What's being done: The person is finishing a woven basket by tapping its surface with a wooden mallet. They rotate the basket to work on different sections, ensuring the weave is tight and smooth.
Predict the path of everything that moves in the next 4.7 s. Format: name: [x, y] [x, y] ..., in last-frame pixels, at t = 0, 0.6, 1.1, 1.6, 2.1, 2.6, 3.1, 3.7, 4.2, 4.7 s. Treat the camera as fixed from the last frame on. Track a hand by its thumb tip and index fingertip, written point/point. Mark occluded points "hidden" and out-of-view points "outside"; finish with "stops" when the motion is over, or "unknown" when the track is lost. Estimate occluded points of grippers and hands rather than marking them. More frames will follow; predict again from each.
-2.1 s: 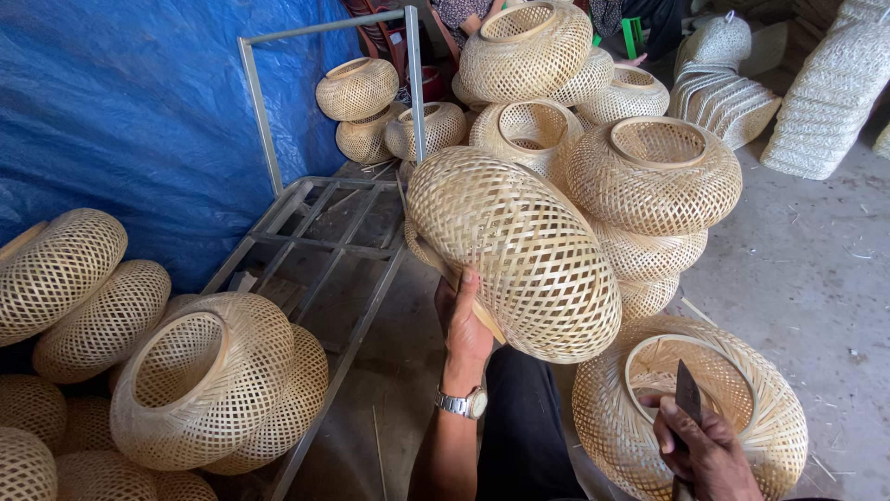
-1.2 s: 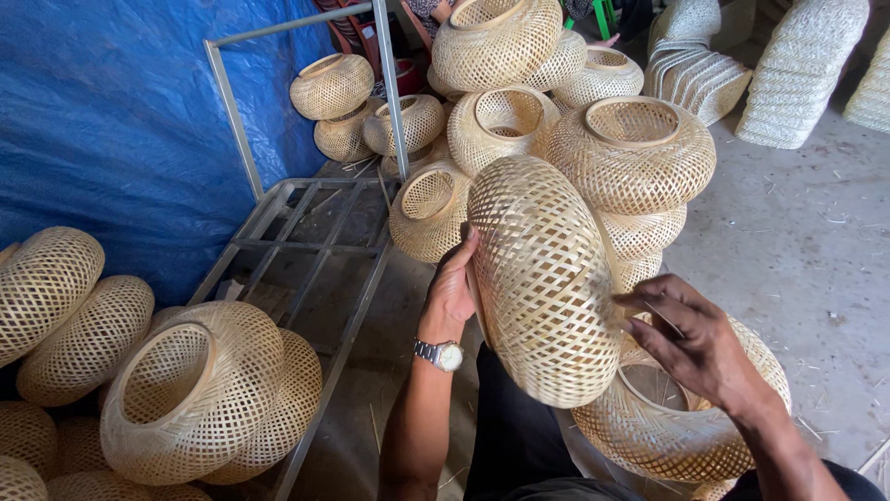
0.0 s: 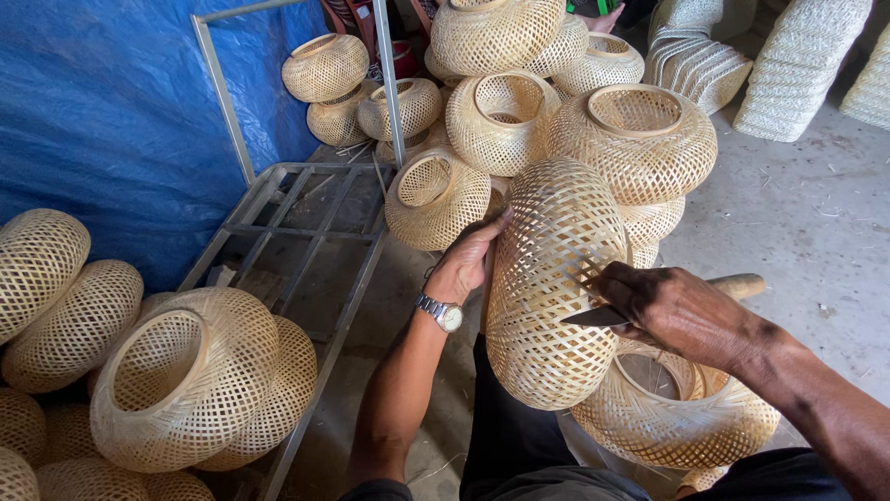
round woven bamboo basket: [556, 283] [552, 268] [548, 257] [546, 242] [533, 234] [543, 248] [543, 245] [543, 235] [534, 244] [532, 250]
knife with long wooden handle: [667, 302] [713, 324] [691, 355] [670, 339] [667, 328] [682, 328] [696, 328] [696, 358] hidden hidden
left hand: [507, 211]/[523, 212] [491, 206]/[503, 201] [490, 207]/[506, 203] [511, 221]/[508, 205] [516, 228]/[506, 200] [527, 227]/[522, 198] [516, 220]/[513, 198] [520, 225]/[514, 202] [524, 246]/[515, 208] [525, 255]/[520, 217]
right hand: [615, 328]/[595, 287] [660, 299]/[656, 278] [652, 325]/[642, 311] [625, 312]/[621, 295] [607, 319]/[608, 277] [590, 336]/[587, 287] [661, 289]/[656, 269] [713, 298]/[678, 276] [610, 326]/[601, 285] [582, 334]/[573, 291]

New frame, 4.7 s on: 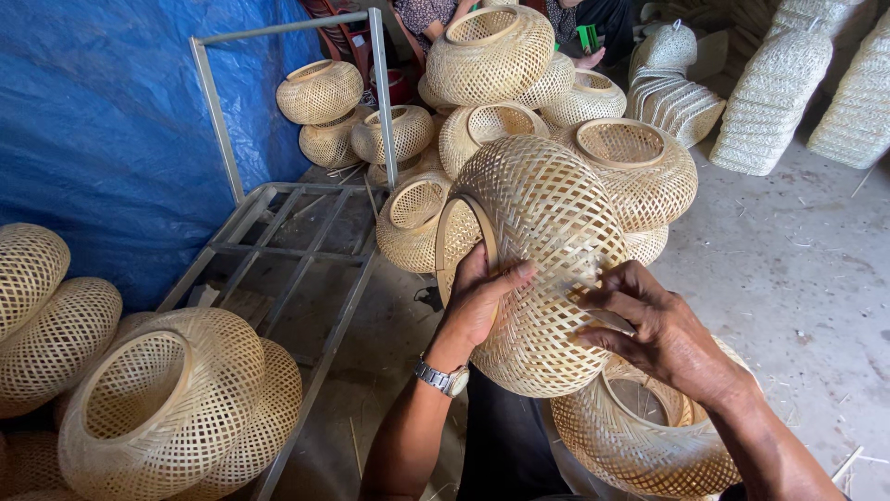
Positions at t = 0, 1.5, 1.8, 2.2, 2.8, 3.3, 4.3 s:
round woven bamboo basket: [534, 264] [527, 242] [542, 250] [535, 245] [540, 255] [532, 250] [497, 237]
knife with long wooden handle: hidden [679, 327] [677, 353] [671, 346] [679, 346] [688, 347] [709, 350]
left hand: [528, 270]/[522, 233] [519, 297]/[501, 251] [514, 303]/[499, 255] [516, 310]/[502, 263] [533, 299]/[517, 262] [520, 300]/[508, 257] [536, 312]/[516, 274]
right hand: [585, 346]/[575, 305] [659, 291]/[649, 251] [631, 327]/[639, 281] [615, 325]/[614, 258] [638, 314]/[634, 272] [689, 300]/[683, 286] [595, 325]/[590, 249]

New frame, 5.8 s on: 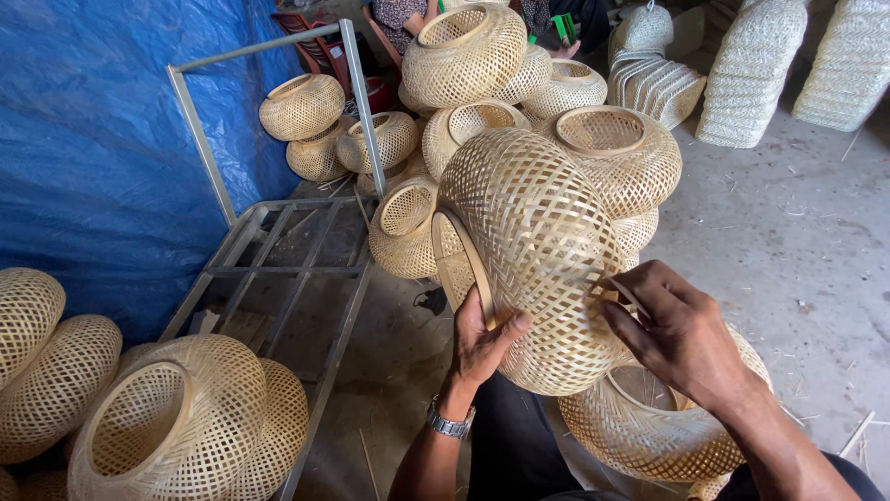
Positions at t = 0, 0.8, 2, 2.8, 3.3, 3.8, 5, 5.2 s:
round woven bamboo basket: [528, 260] [540, 269] [530, 293] [512, 273] [512, 262] [508, 272] [508, 213] [500, 241]
knife with long wooden handle: [661, 327] hidden [656, 366] [667, 335] hidden hidden [641, 335] [626, 346]
left hand: [524, 318]/[511, 280] [533, 332]/[522, 283] [452, 291]/[468, 280] [508, 247]/[505, 235] [533, 261]/[523, 234] [541, 271]/[528, 237] [505, 271]/[493, 268] [509, 270]/[499, 259]
right hand: [610, 315]/[611, 290] [599, 347]/[588, 304] [580, 352]/[606, 266] [621, 313]/[631, 297] [587, 315]/[607, 295] [580, 321]/[593, 294] [577, 317]/[620, 235] [574, 323]/[598, 263]

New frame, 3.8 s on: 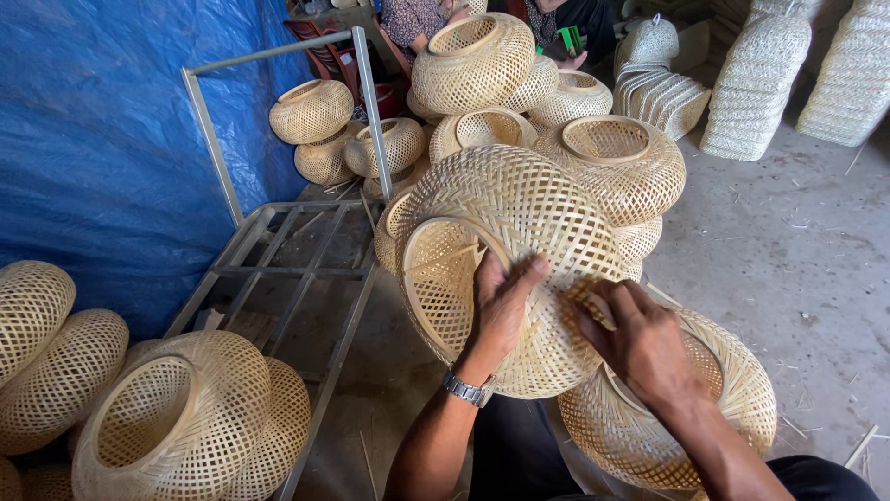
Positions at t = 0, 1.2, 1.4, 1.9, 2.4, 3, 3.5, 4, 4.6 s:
round woven bamboo basket: [509, 269] [510, 211] [502, 239] [509, 241] [523, 253] [484, 244] [493, 251] [517, 294] [505, 272]
knife with long wooden handle: hidden [639, 333] [624, 344] hidden hidden [698, 328] [699, 318] [726, 327] [630, 362]
left hand: [542, 268]/[529, 235] [506, 268]/[494, 266] [510, 268]/[500, 257] [518, 292]/[506, 265] [515, 294]/[510, 287] [522, 295]/[505, 281] [524, 296]/[508, 286] [534, 304]/[525, 297] [513, 312]/[503, 307]
right hand: [579, 318]/[593, 292] [577, 314]/[620, 234] [574, 321]/[598, 262] [596, 308]/[587, 280] [573, 332]/[566, 294] [594, 318]/[582, 259] [604, 326]/[546, 280] [629, 336]/[576, 294] [567, 331]/[601, 270]

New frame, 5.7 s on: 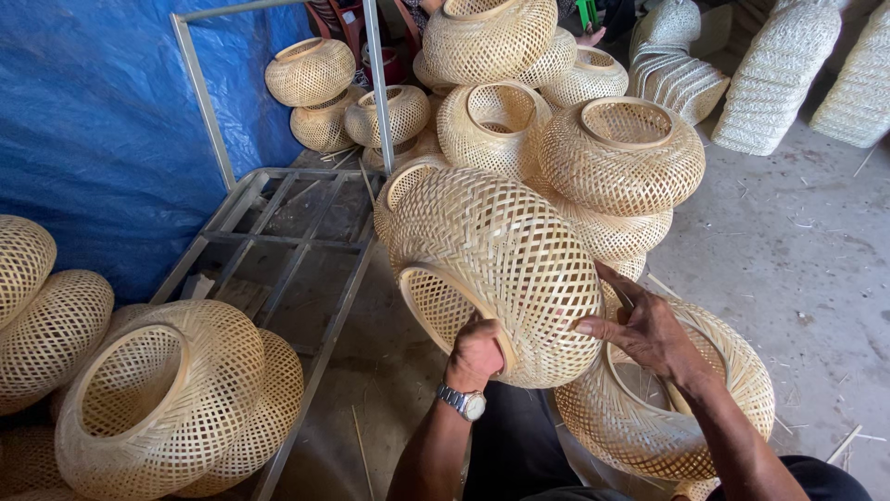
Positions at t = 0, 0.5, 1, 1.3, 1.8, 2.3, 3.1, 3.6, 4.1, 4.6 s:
knife with long wooden handle: [654, 348] [654, 350] [655, 345] [653, 339] [649, 337] [649, 340] [645, 337] [647, 336] [644, 337] [640, 331]
left hand: [498, 329]/[508, 285] [486, 314]/[502, 313] [508, 274]/[532, 273] [513, 278]/[536, 276] [506, 280]/[529, 277] [503, 275]/[526, 270] [507, 276]/[531, 268] [511, 290]/[534, 282] [524, 315]/[524, 302] [518, 321]/[524, 309]
right hand: [576, 328]/[604, 270] [586, 339]/[599, 279] [589, 329]/[599, 269] [587, 328]/[598, 263] [583, 329]/[597, 268] [583, 327]/[600, 268] [582, 322]/[592, 262] [582, 320]/[592, 259] [581, 320]/[592, 259] [584, 310]/[597, 255]

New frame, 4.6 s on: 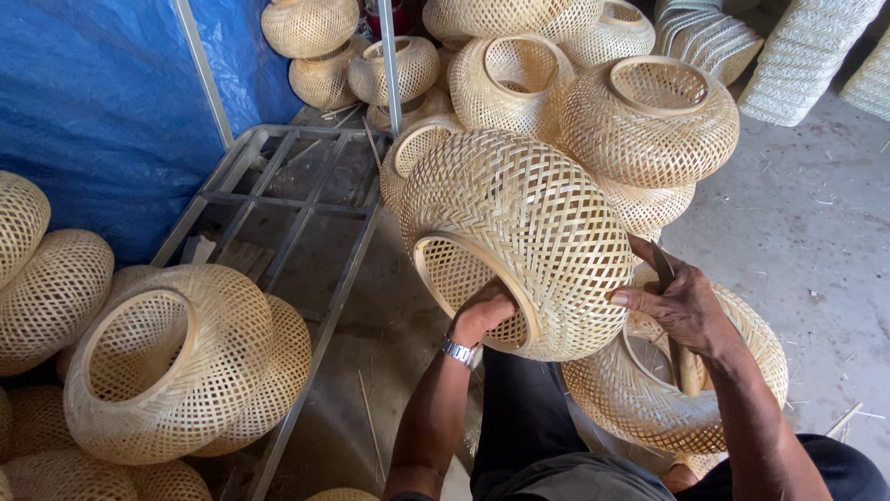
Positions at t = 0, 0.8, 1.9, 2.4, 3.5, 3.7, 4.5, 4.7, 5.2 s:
knife with long wooden handle: [676, 320] [684, 326] [679, 326] [680, 330] [677, 331] [676, 332] [676, 337] [675, 336] [682, 340]
left hand: [536, 302]/[541, 290] [517, 247]/[550, 242] [516, 257]/[553, 252] [528, 258]/[557, 252] [532, 274]/[555, 261] [529, 285]/[549, 272] [474, 290]/[475, 278] [472, 311]/[465, 281] [526, 237]/[546, 235]
right hand: [617, 296]/[631, 238] [620, 298]/[635, 238] [622, 299]/[635, 241] [622, 303]/[636, 242] [616, 308]/[629, 250] [615, 309]/[629, 253] [619, 314]/[631, 257] [617, 310]/[632, 257] [628, 314]/[642, 264]

